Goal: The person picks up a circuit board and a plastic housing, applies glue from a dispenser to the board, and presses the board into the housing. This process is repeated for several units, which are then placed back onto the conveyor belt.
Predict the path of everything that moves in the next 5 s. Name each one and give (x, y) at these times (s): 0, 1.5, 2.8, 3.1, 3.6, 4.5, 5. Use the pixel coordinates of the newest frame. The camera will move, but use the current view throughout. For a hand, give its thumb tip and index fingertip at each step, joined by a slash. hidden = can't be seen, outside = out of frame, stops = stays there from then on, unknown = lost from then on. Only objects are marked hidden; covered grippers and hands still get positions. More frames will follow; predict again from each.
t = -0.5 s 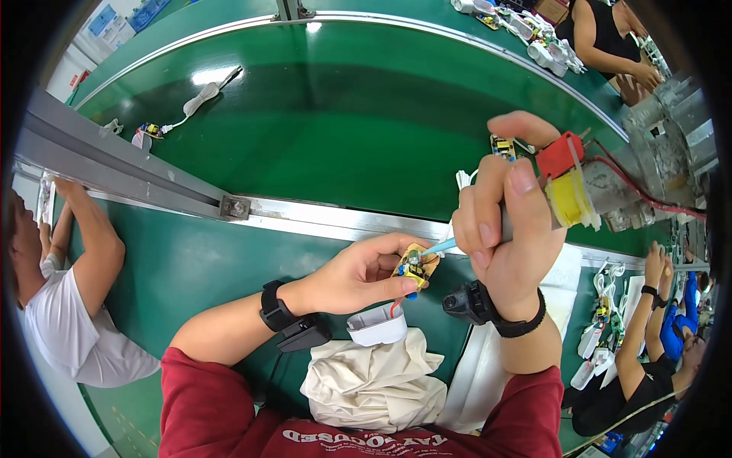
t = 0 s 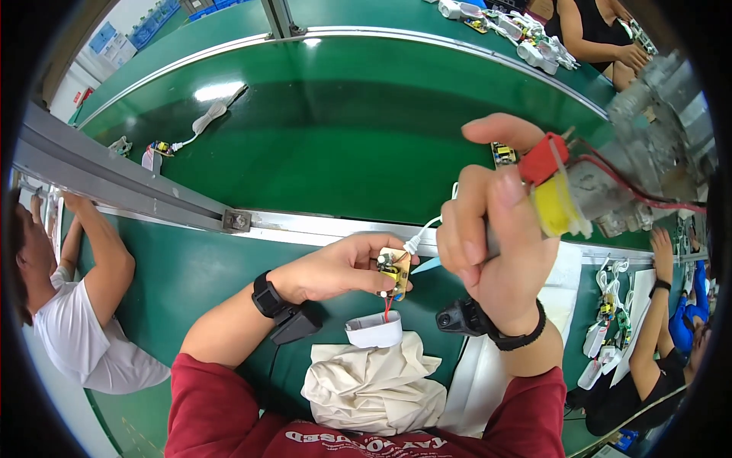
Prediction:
glue dispenser with blue nozzle: (566, 202) (529, 219) hidden (518, 213) (575, 203) (570, 240) (582, 254)
circuit board with white housing and cord: (392, 273) (619, 214) stops
circuit board with white housing and cord: (162, 148) (162, 148) (162, 148) (162, 148) (162, 148) (162, 148) (217, 160)
left hand: (395, 284)/(417, 255) outside unknown
right hand: (512, 163)/(471, 123) (448, 184)/(433, 148) unknown

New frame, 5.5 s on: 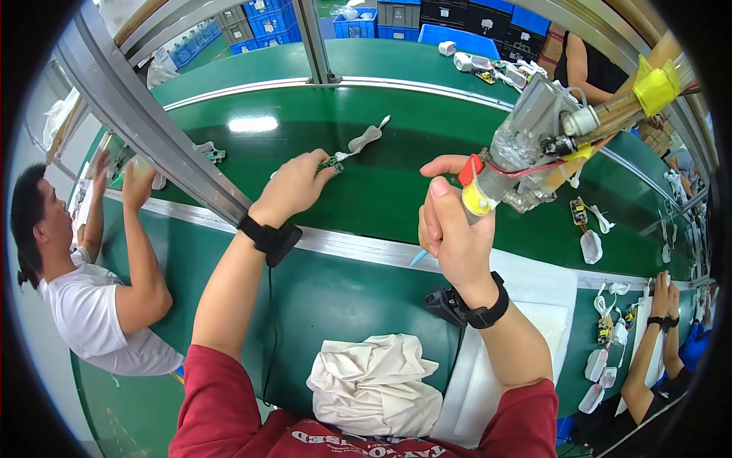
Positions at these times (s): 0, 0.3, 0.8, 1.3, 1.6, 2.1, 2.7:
glue dispenser with blue nozzle: (483, 195) (481, 193) (483, 190) (483, 190) (483, 190) (467, 182) (431, 192)
circuit board with white housing and cord: (331, 164) (349, 194) (356, 205) (342, 229) (371, 255) (386, 249) (357, 241)
left hand: (328, 171)/(323, 169) (355, 180)/(357, 193) (359, 192)/(373, 195) (359, 241)/(356, 222) (383, 255)/(388, 250) (401, 276)/(412, 255) (386, 274)/(399, 249)

